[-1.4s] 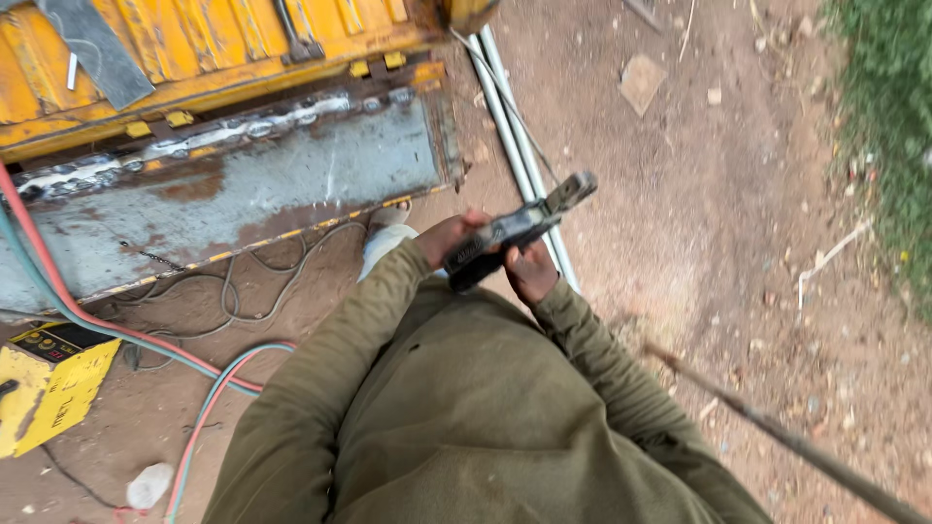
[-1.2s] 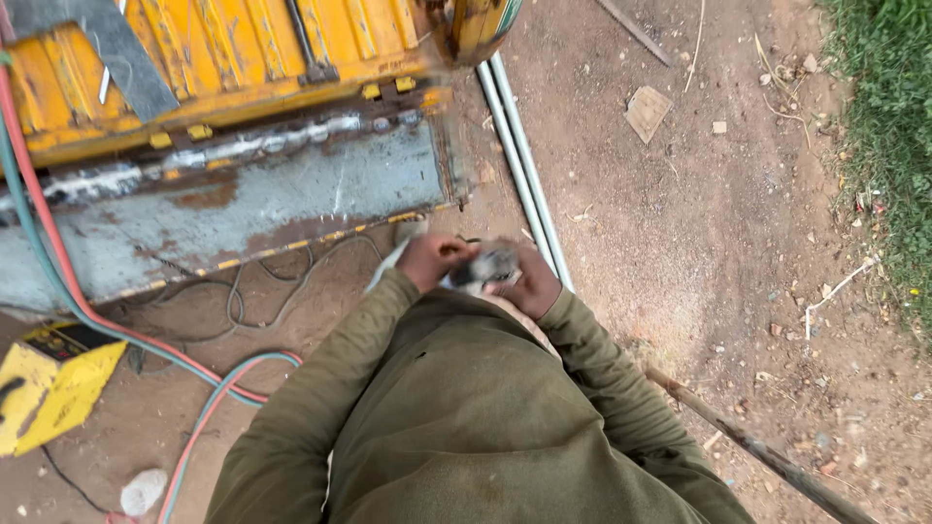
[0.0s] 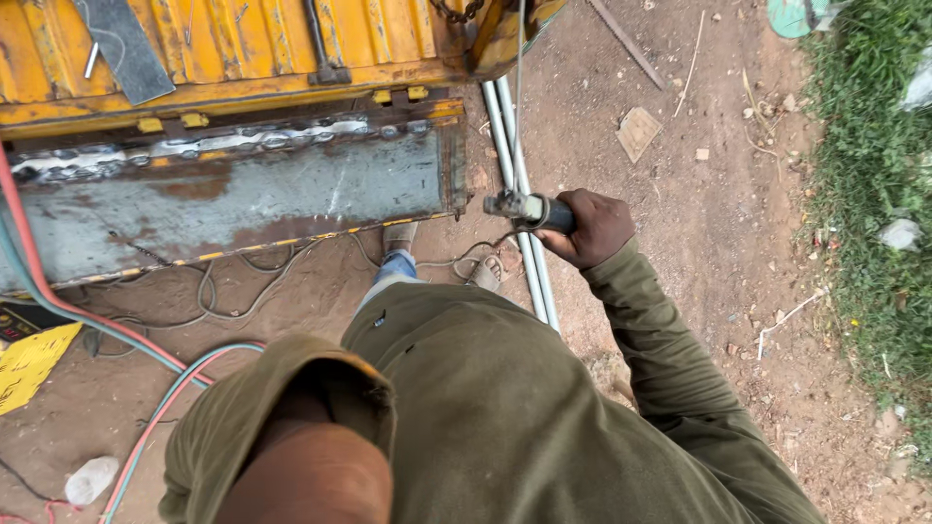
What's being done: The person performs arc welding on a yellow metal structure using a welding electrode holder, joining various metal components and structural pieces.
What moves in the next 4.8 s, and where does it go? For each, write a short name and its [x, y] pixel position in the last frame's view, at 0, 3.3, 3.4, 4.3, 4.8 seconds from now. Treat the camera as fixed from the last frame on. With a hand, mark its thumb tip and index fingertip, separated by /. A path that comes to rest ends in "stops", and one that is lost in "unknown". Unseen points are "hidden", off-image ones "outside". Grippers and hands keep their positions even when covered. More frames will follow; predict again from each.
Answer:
black welding electrode holder with rod: [533, 211] [553, 213] [558, 208] [577, 182] [583, 184]
right hand: [534, 234]/[560, 206] [556, 233]/[573, 207] [559, 232]/[575, 206] [577, 210]/[600, 177] [585, 208]/[606, 180]

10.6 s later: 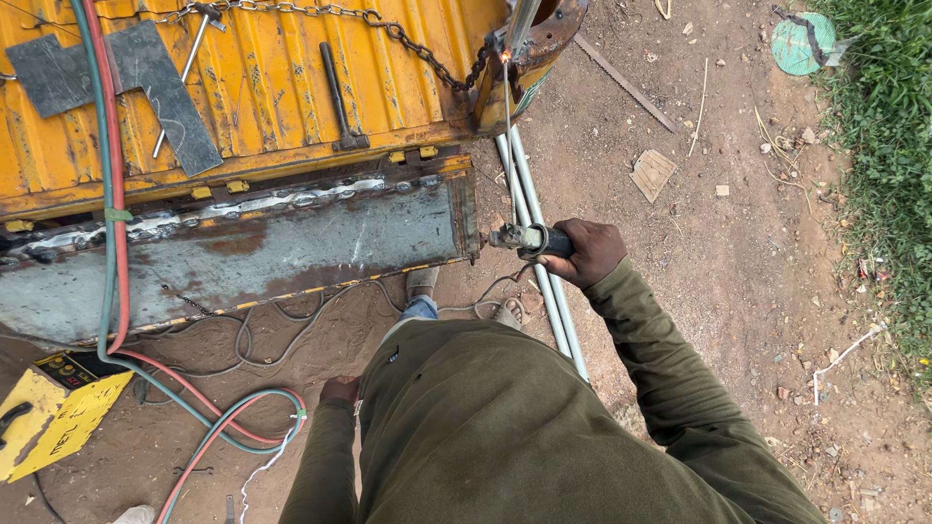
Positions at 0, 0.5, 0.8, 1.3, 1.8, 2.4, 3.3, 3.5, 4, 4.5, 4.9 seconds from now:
black welding electrode holder with rod: [536, 240] [535, 240] [535, 238] [542, 250] [543, 247] [542, 244] [539, 248] [594, 257] [631, 207] [609, 234] [530, 325]
black welding cable: [498, 282] [498, 282] [498, 282] [498, 282] [498, 282] [498, 282] [498, 282] [498, 282] [498, 282] [498, 282] [478, 365]
left hand: [378, 356]/[374, 368] [374, 356]/[362, 370] [374, 360]/[360, 371] [371, 359]/[365, 373] [375, 353]/[371, 367] [377, 362]/[365, 376] [370, 372]/[361, 388] [366, 380]/[354, 394] [362, 345]/[356, 349] [465, 303]/[446, 268] [471, 375]/[474, 372]
right hand: [537, 264]/[555, 235] [535, 262]/[553, 231] [535, 262]/[554, 232] [544, 271]/[559, 241] [545, 269]/[557, 241] [543, 266]/[558, 241] [543, 271]/[555, 243] [585, 272]/[576, 261] [657, 206]/[616, 206] [648, 233]/[596, 229] [568, 309]/[531, 303]

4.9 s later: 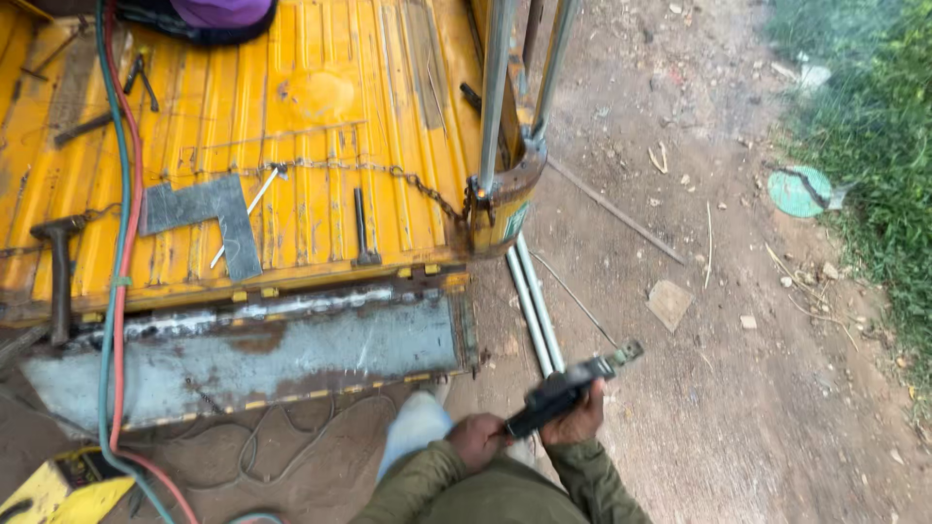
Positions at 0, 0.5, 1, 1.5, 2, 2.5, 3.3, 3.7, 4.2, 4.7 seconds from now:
black welding electrode holder with rod: [568, 390] [566, 382] [572, 417] [575, 357] [583, 359] [565, 345] [558, 347] [573, 356] [564, 345] [560, 346]
black welding cable: [495, 434] [466, 412] [403, 445] [442, 404] [466, 415] [462, 405] stops
left hand: [507, 435]/[510, 432] [517, 421]/[523, 402] [522, 443]/[532, 413] [479, 416]/[480, 401] [454, 414]/[452, 412] [450, 410]/[451, 405] [444, 414]/[443, 408] stops
right hand: [606, 378]/[569, 368] [603, 380]/[562, 367] [537, 425]/[570, 392] [546, 380]/[572, 346] [534, 379]/[574, 353] [514, 360]/[559, 337] [508, 362]/[553, 339] [530, 363]/[570, 341] [516, 361]/[562, 336] [512, 362]/[554, 338]

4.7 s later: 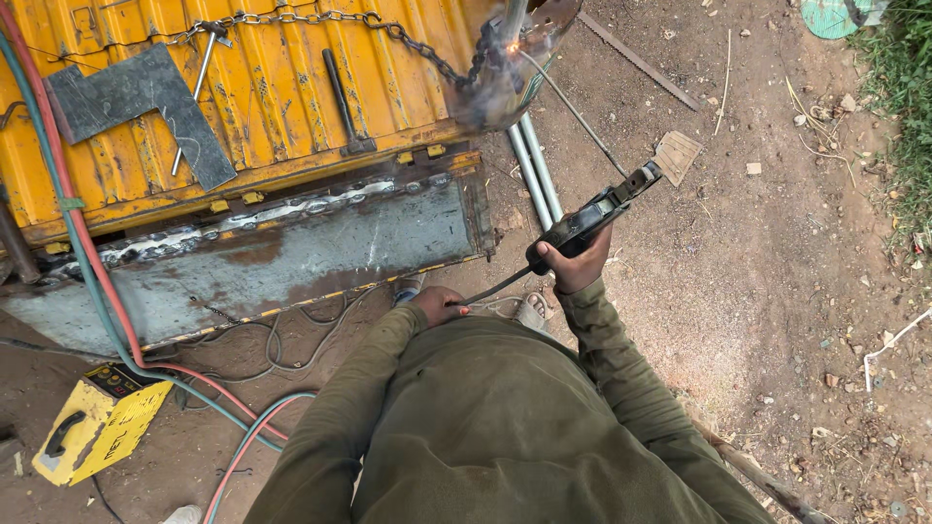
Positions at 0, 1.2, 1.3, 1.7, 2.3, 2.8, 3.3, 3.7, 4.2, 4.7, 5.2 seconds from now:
black welding electrode holder with rod: [590, 220] [589, 215] [589, 215] [588, 218] [588, 219] [591, 217] [582, 210] [585, 213] [582, 209] [595, 218] [583, 197]
right hand: [539, 244]/[582, 213] [542, 238]/[578, 210] [541, 237]/[578, 209] [541, 243]/[577, 212] [539, 245]/[575, 213] [547, 241]/[581, 208] [539, 235]/[572, 206] [541, 240]/[575, 207] [537, 239]/[571, 204] [560, 235]/[587, 203] [546, 229]/[571, 196]

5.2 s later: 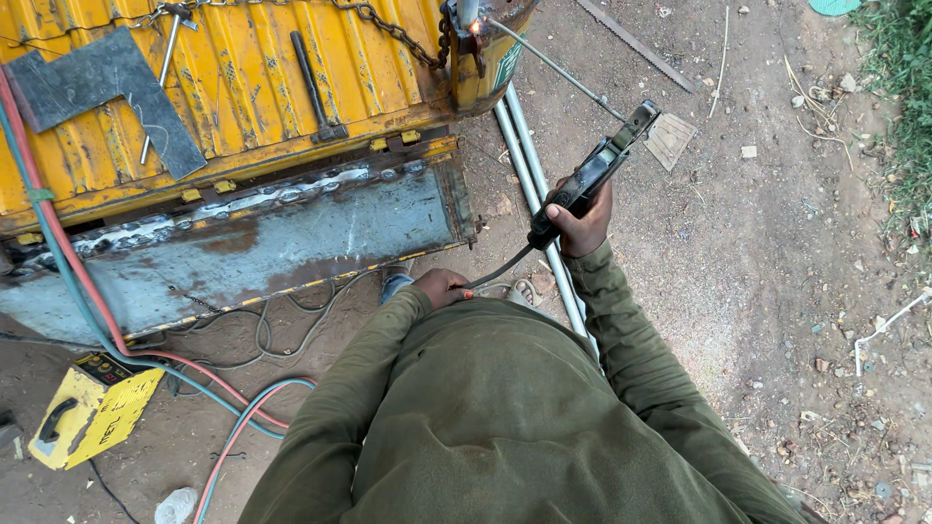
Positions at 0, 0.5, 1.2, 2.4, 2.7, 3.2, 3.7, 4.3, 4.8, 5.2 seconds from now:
black welding electrode holder with rod: [591, 175] [597, 178] [596, 181] [606, 176] [597, 168] [609, 162] [590, 172] [581, 166] [582, 157] [577, 155]
black welding cable: [502, 271] [503, 270] [505, 272] [517, 278] [522, 273] [545, 242] [561, 254] [567, 251] stops
left hand: [470, 296]/[470, 292] [472, 293]/[471, 288] [473, 295]/[471, 291] [478, 296]/[479, 291] [486, 291]/[487, 288] [521, 274]/[521, 271] [549, 283]/[548, 279] [555, 284]/[553, 279] stops
right hand: [550, 206]/[579, 173] [556, 210]/[585, 174] [553, 211]/[582, 177] [585, 202]/[604, 154] [579, 205]/[597, 142] [642, 151]/[579, 158] [623, 168]/[573, 171] [611, 160]/[567, 169] [611, 150]/[566, 160] [608, 148]/[563, 156]

